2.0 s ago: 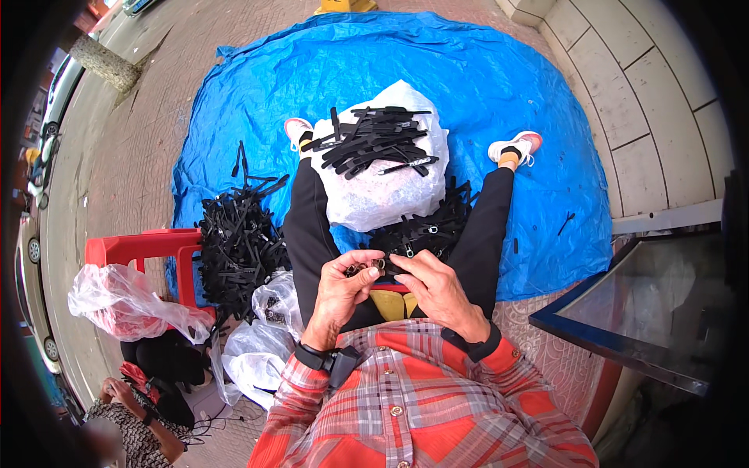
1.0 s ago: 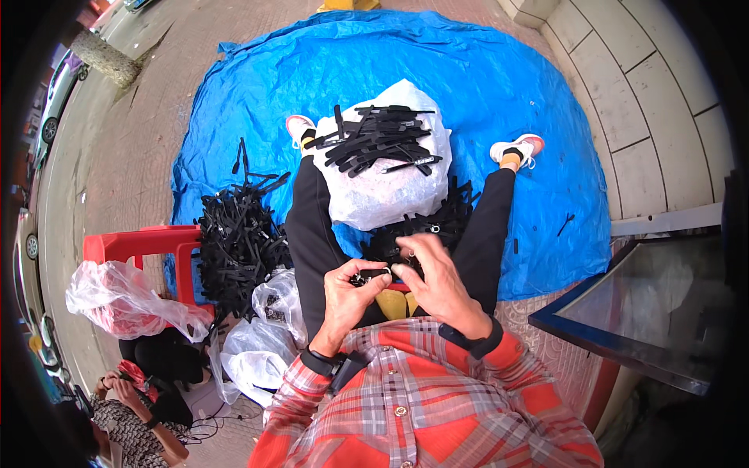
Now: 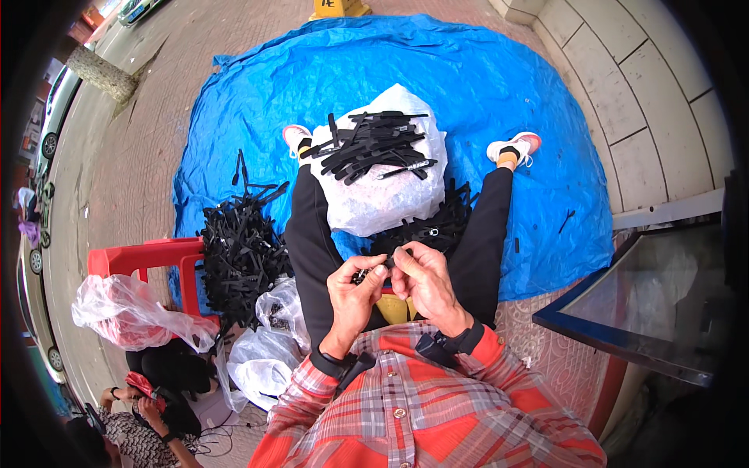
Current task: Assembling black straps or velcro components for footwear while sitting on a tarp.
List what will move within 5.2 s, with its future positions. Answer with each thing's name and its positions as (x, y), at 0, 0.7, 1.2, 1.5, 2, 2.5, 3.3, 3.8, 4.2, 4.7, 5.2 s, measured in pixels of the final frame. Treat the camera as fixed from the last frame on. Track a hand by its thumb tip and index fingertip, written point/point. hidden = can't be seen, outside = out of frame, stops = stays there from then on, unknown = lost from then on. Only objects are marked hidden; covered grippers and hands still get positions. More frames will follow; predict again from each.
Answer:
black velcro strap: (389, 262) (390, 268) (385, 275) (372, 267) (392, 277) (378, 273) (395, 281) (401, 289) (391, 286) (385, 288) hidden
handful of small metal buckles: (358, 276) (360, 277) (361, 280) (352, 273) (353, 281) (356, 281) (370, 286) (374, 290) (374, 286) (366, 288) (356, 278)
left hand: (382, 267)/(383, 259) (384, 271)/(387, 265) (386, 274)/(386, 270) (374, 269)/(378, 256) (373, 278)/(379, 271) (382, 279)/(380, 267) (398, 287)/(392, 276) (401, 297)/(397, 285) (401, 295)/(397, 284) (392, 300)/(389, 290) (362, 260)/(371, 255)
right hand: (400, 250)/(395, 261) (400, 259)/(397, 269) (392, 271)/(392, 273) (388, 284)/(386, 267) (392, 281)/(397, 272) (393, 276)/(394, 278) (403, 277)/(404, 262) (401, 283)/(399, 296) (397, 277)/(397, 288) (404, 286)/(402, 293) (457, 221)/(454, 217)

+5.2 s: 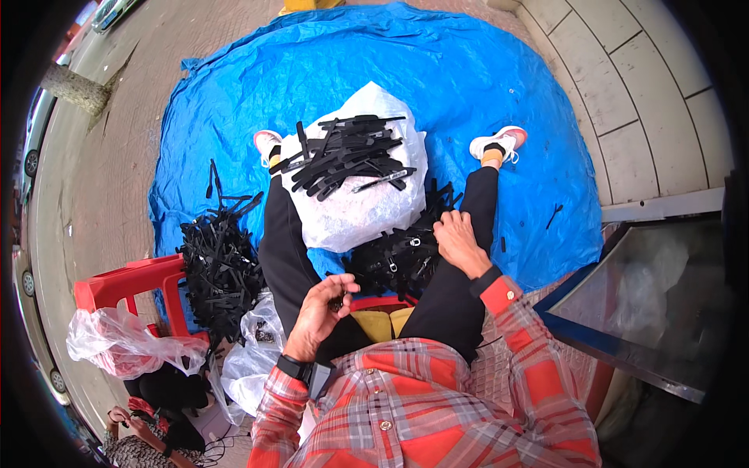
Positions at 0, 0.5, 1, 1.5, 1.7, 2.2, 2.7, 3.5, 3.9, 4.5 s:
black velcro strap: (385, 179) (383, 180) (408, 278) (376, 322) (377, 326) (350, 333) (342, 325) (363, 314) (363, 317) (354, 321)
handful of small metal buckles: (336, 302) (331, 303) (338, 314) (344, 322) (332, 317) (331, 324) (336, 319) (335, 314) (336, 311) (338, 309)
left hand: (341, 283)/(350, 277) (342, 282)/(348, 278) (344, 290)/(356, 286) (351, 298)/(361, 295) (357, 317)/(360, 299) (363, 325)/(360, 312) (362, 310)/(357, 301) (362, 303)/(359, 294) stops
right hand: (441, 231)/(437, 227) (384, 175)/(387, 184) (408, 277)/(405, 258) (390, 320)/(376, 307) (390, 321)/(375, 308) (370, 321)/(372, 323) (350, 312)/(363, 303) (374, 287)/(372, 296) (372, 291)/(371, 300) (360, 314)/(364, 305)

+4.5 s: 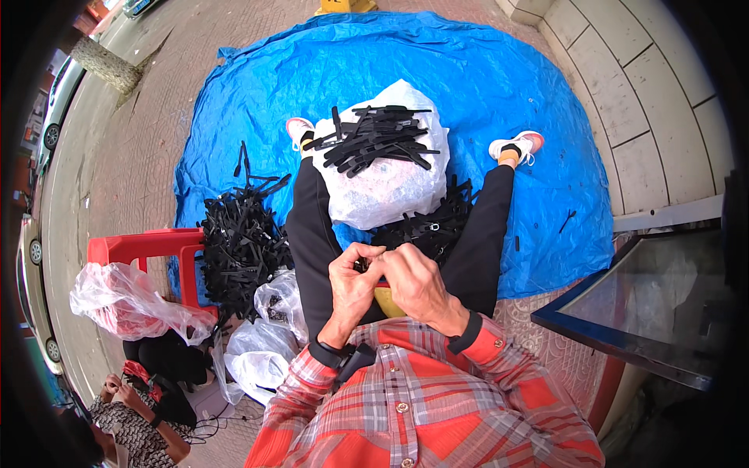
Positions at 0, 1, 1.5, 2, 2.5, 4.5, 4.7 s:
black velcro strap: (379, 262) (379, 257) (394, 262) (392, 273) (390, 266) hidden hidden
black velcro strap: hidden hidden hidden hidden hidden (425, 251) (422, 267)
handful of small metal buckles: (360, 264) (355, 267) (361, 272) (369, 278) (375, 282) (352, 272) (357, 275)
left hand: (384, 256)/(384, 251) (385, 268)/(384, 254) (391, 272)/(390, 261) (400, 282)/(398, 271) (378, 257)/(393, 262) (355, 253)/(365, 246) (364, 256)/(373, 249)
right hand: (382, 269)/(387, 259) (394, 260)/(390, 260) (394, 253)/(390, 262) (400, 271)/(404, 257) (398, 256)/(398, 275) (430, 243)/(434, 243) (437, 267)/(439, 265)

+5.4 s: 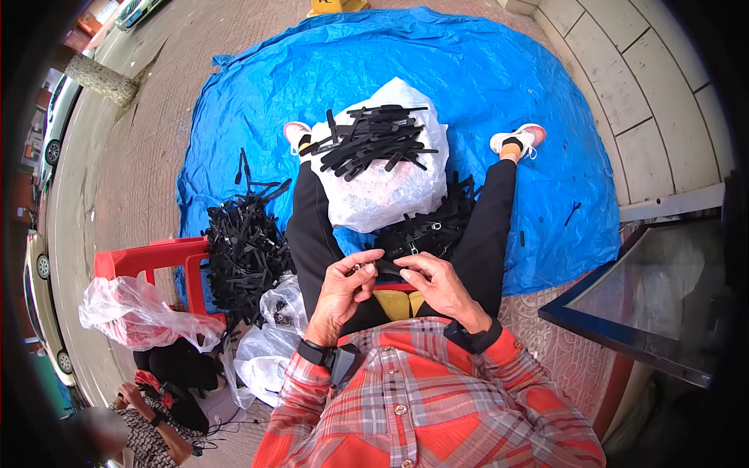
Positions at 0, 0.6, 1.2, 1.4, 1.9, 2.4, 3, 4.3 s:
black velcro strap: (389, 268) (384, 270) (369, 281) (371, 271) (383, 258) (384, 261) (384, 265) (386, 271)
left hand: (368, 263)/(377, 255) (376, 274)/(378, 262) (385, 287)/(382, 273) (384, 278)/(380, 265) (382, 268)/(382, 260) (378, 269)/(379, 260) (378, 266)/(380, 260) (378, 273)/(378, 261)
right hand: (405, 273)/(399, 263) (398, 276)/(392, 266) (390, 281)/(388, 281) (388, 269)/(394, 254) (390, 255)/(393, 256) (389, 252)/(386, 262) (392, 252)/(388, 263) (389, 275)/(391, 270)

